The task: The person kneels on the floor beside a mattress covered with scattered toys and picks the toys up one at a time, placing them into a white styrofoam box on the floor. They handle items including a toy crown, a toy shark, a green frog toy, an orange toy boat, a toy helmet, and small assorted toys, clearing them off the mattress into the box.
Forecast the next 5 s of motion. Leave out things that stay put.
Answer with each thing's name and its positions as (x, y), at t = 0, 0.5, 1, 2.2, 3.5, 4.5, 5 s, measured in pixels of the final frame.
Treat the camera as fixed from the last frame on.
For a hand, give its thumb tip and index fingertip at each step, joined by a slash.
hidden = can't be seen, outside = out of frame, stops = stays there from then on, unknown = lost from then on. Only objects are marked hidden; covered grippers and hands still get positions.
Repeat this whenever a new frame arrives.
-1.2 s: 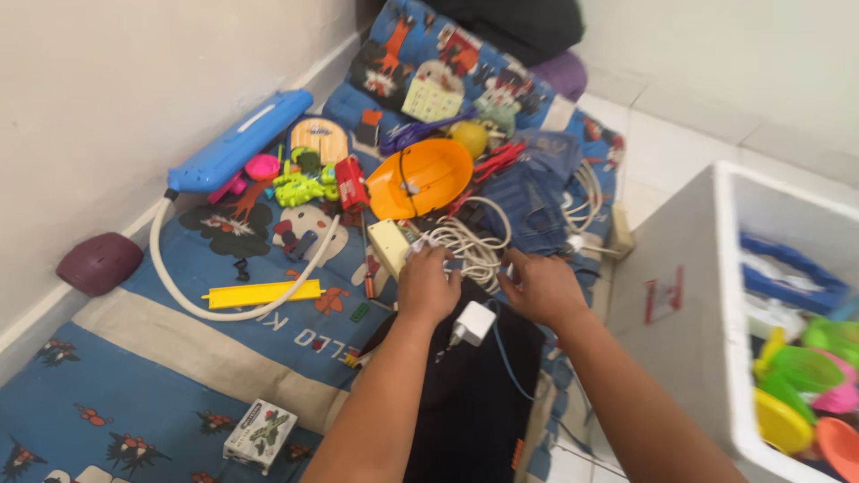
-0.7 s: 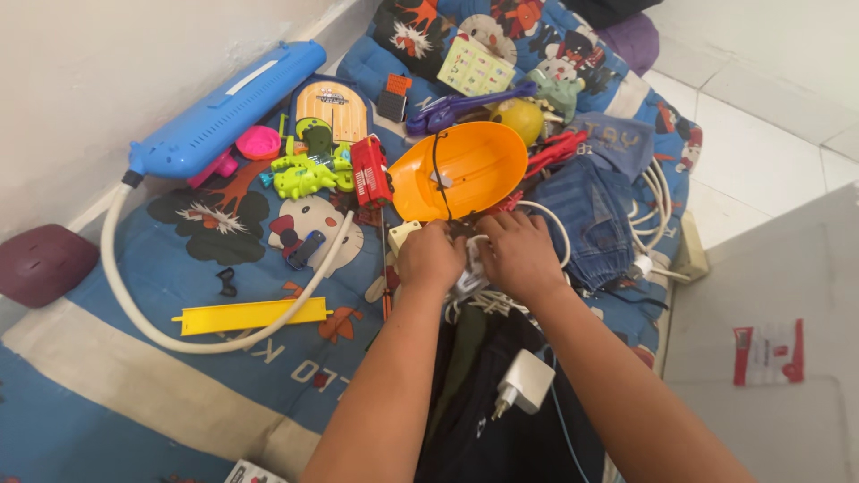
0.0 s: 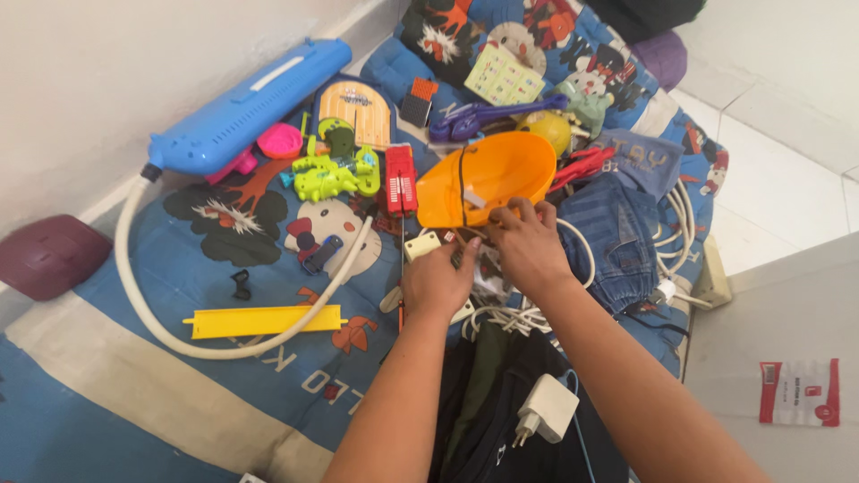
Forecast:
orange toy helmet: (486, 178) (527, 194) (621, 305) outside outside stops
left hand: (477, 243)/(460, 250) (461, 271)/(453, 266) (503, 279)/(523, 301) outside outside outside outside
right hand: (504, 246)/(492, 230) (556, 266)/(538, 258) (652, 408)/(628, 389) outside outside outside outside

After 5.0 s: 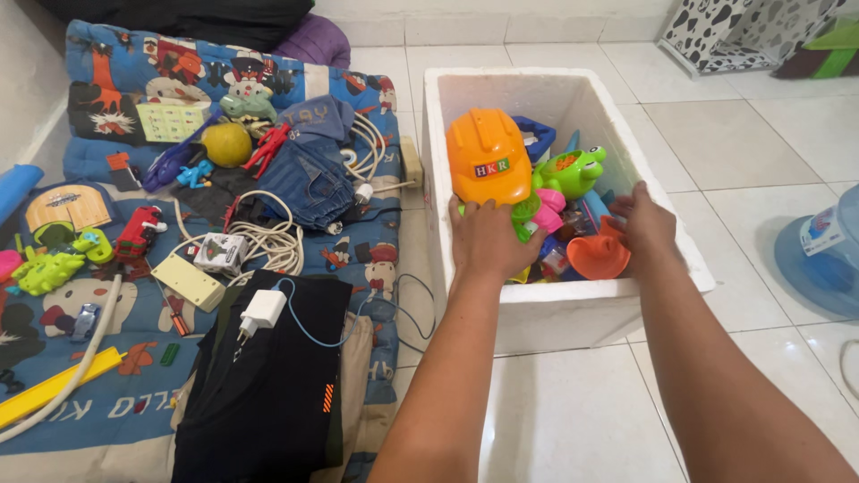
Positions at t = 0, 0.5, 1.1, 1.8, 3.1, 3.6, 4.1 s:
round red-orange toy boat: (600, 252) (590, 259) (593, 271) stops
left hand: (542, 233)/(514, 202) (540, 235)/(517, 203) (536, 242)/(511, 225) (535, 240)/(509, 230) (534, 241)/(508, 233) (537, 240)/(508, 231) (526, 220)/(509, 212)
right hand: (642, 187)/(618, 203) (602, 191)/(595, 213) (538, 245)/(553, 232) (675, 194)/(632, 204) (615, 190)/(605, 206) (560, 219)/(574, 228) (572, 204)/(586, 211)

